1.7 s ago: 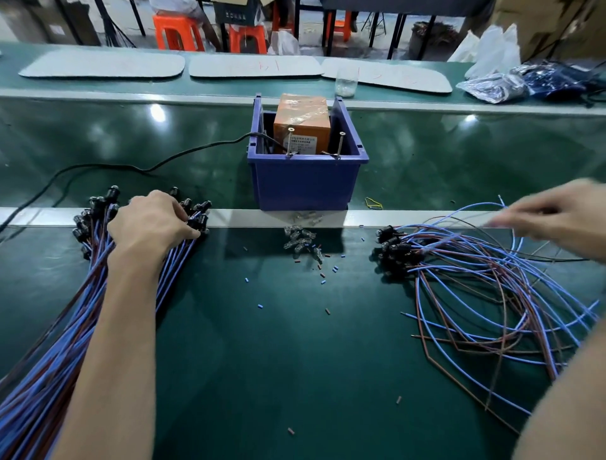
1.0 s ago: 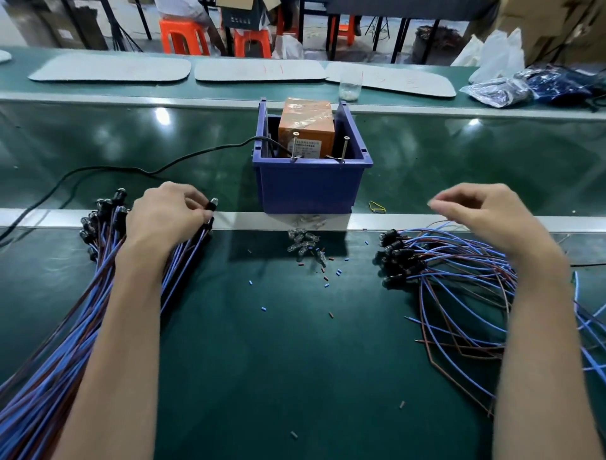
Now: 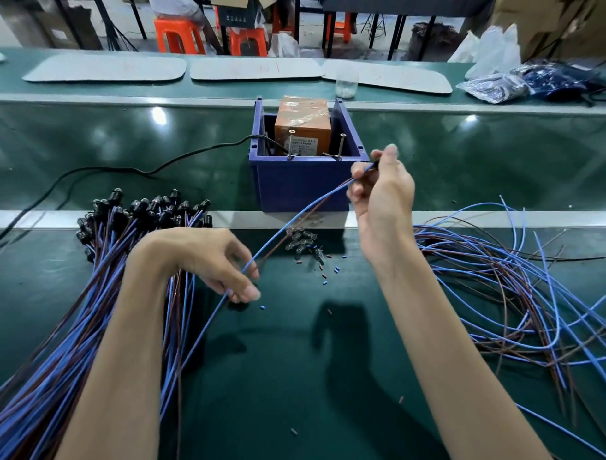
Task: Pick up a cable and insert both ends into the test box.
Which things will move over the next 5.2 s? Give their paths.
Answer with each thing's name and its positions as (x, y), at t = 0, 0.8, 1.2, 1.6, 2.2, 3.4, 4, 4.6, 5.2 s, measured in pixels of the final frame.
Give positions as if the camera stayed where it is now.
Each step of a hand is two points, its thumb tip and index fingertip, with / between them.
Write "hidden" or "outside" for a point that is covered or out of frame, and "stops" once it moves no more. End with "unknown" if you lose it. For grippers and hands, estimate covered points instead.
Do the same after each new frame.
blue and brown cable with black bulb socket: (251, 262) (339, 209) (361, 206) (358, 268) (377, 277) (356, 280) (352, 283) (350, 291) (349, 297)
left hand: (257, 297)/(258, 284) (259, 303)/(241, 310) (292, 202)/(324, 200) (289, 203)/(317, 232) (357, 225)/(357, 260) (323, 183)/(352, 197) (343, 195)/(353, 216) (326, 192)/(336, 215) (323, 195)/(333, 218)
right hand: (387, 149)/(373, 159) (469, 156)/(463, 156) (455, 149)/(439, 150) (382, 166)/(377, 172) (350, 177)/(351, 182) (355, 180)/(367, 179) (357, 192)/(359, 193) (358, 204)/(358, 207) (353, 195)/(349, 197)

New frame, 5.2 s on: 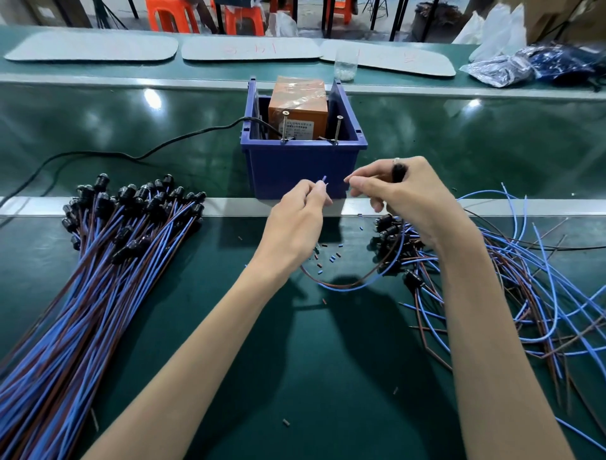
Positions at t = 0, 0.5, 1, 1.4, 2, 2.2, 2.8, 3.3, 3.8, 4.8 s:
blue and brown cable with black bulb socket: (345, 286) (345, 285) (345, 289) (345, 298) (342, 288) (335, 276) (335, 268) (328, 263) (333, 253) (359, 234)
left hand: (319, 181)/(329, 205) (331, 193)/(342, 209) (329, 192)/(348, 215) (329, 190)/(346, 212) (314, 169)/(332, 191) (304, 154)/(314, 186) (299, 150)/(320, 181) (302, 152)/(315, 185) (306, 154)/(328, 181) (309, 171)/(283, 182)
right hand: (351, 181)/(347, 183) (337, 192)/(339, 193) (339, 191)/(341, 199) (340, 189)/(344, 199) (348, 165)/(336, 177) (350, 153)/(342, 171) (335, 155)/(320, 173) (318, 150)/(310, 163) (327, 140)/(320, 158) (374, 121)/(365, 134)

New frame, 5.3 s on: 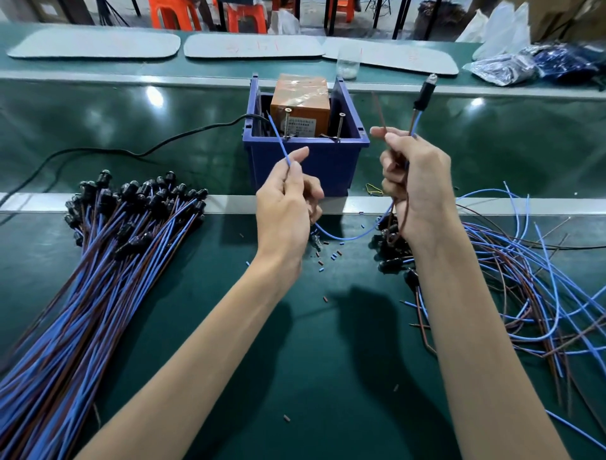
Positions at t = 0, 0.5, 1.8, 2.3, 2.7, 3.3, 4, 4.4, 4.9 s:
blue and brown cable with black bulb socket: (364, 233) (358, 220) (356, 218) stops
left hand: (292, 163)/(310, 153) (276, 160)/(278, 168) (260, 163)/(261, 152) (265, 163)/(274, 154) (266, 161)/(277, 150) (267, 163)/(281, 152) (265, 164)/(281, 155) (268, 163)/(283, 153) (271, 165)/(287, 154)
right hand: (385, 140)/(371, 135) (378, 149)/(375, 144) (375, 162)/(371, 152) (376, 164)/(369, 149) (371, 163)/(360, 148) (373, 168)/(359, 151) (373, 164)/(360, 152) (373, 165)/(361, 152) (376, 157)/(353, 148)

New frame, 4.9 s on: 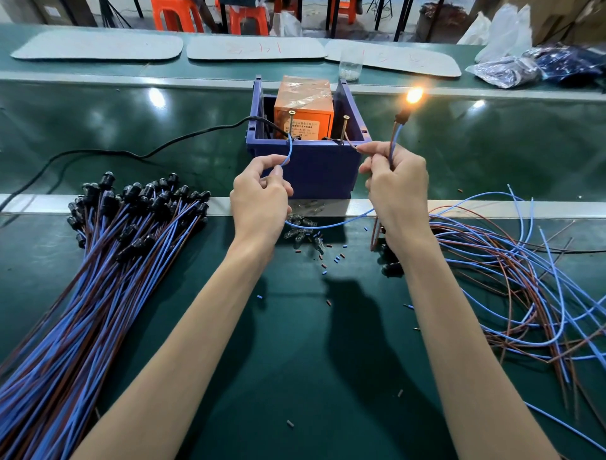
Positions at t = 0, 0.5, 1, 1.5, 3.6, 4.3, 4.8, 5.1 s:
blue and brown cable with black bulb socket: (354, 220) (345, 224) (341, 227) (353, 244) (543, 115) (495, 178) (487, 211) hidden
blue and brown cable with black bulb socket: hidden hidden hidden hidden hidden (147, 280) (146, 279) (128, 251)
left hand: (273, 168)/(289, 157) (274, 168)/(289, 157) (274, 167)/(290, 157) (324, 173)/(335, 171) (192, 243)/(166, 249) (185, 239)/(168, 245) (182, 235)/(164, 242) (165, 212)/(152, 222)
right hand: (379, 160)/(356, 151) (372, 155)/(353, 148) (367, 159)/(350, 152) (356, 142)/(338, 141) (572, 119)/(550, 91) (449, 202)/(434, 196) (457, 226)/(460, 225) (461, 233)/(457, 221)

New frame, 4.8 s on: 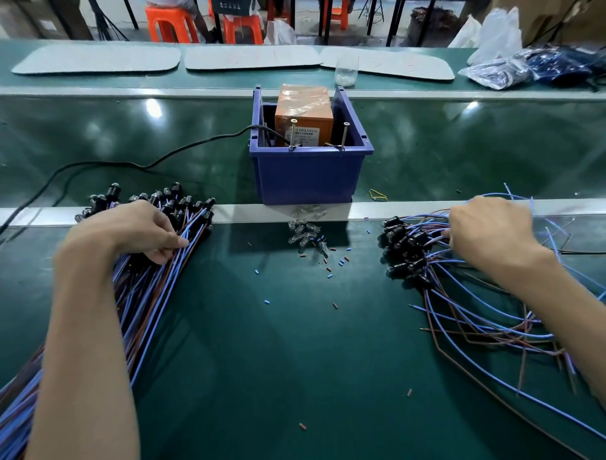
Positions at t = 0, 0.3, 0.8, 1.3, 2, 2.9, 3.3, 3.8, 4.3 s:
blue and brown cable with black bulb socket: (156, 287) (137, 260) (224, 251) (279, 222) (331, 232) (331, 259) (335, 257) (331, 260) (332, 252)
left hand: (190, 243)/(172, 250) (172, 220)/(160, 230) (297, 187)/(285, 193) (336, 149)/(369, 203) (248, 123)/(277, 166) (341, 177)/(313, 208) (329, 169)/(327, 191) (306, 162)/(318, 148) (315, 150)/(330, 160)
right hand: (459, 226)/(461, 225) (463, 232)/(459, 221) (330, 140)/(301, 149) (396, 122)/(346, 138) (407, 143)/(388, 147) (352, 156)/(360, 171) (355, 159)/(357, 161) (363, 153)/(360, 162) (365, 146)/(365, 157)

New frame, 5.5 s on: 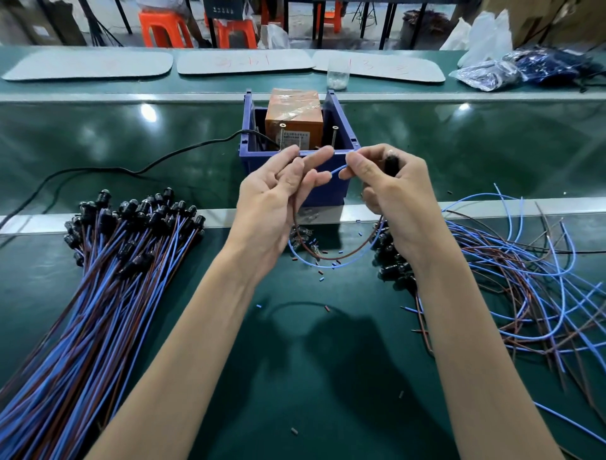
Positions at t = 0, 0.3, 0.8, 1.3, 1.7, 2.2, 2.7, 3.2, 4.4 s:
blue and brown cable with black bulb socket: (327, 263) (328, 260) (329, 267) (331, 272) (327, 276) (323, 248) (329, 255) (329, 238) (326, 218)
left hand: (295, 163)/(304, 147) (313, 160)/(322, 178) (326, 172)/(332, 192) (324, 177)/(328, 199) (295, 156)/(309, 175) (283, 152)/(290, 151) (312, 167)/(317, 176) (268, 172)/(272, 179) (266, 151)/(275, 156)
right hand: (348, 153)/(349, 161) (339, 161)/(342, 167) (336, 171)/(336, 178) (338, 179)/(337, 187) (323, 197)/(317, 211) (350, 145)/(335, 150) (317, 162)/(308, 157) (360, 152)/(350, 160) (356, 161)/(349, 150)

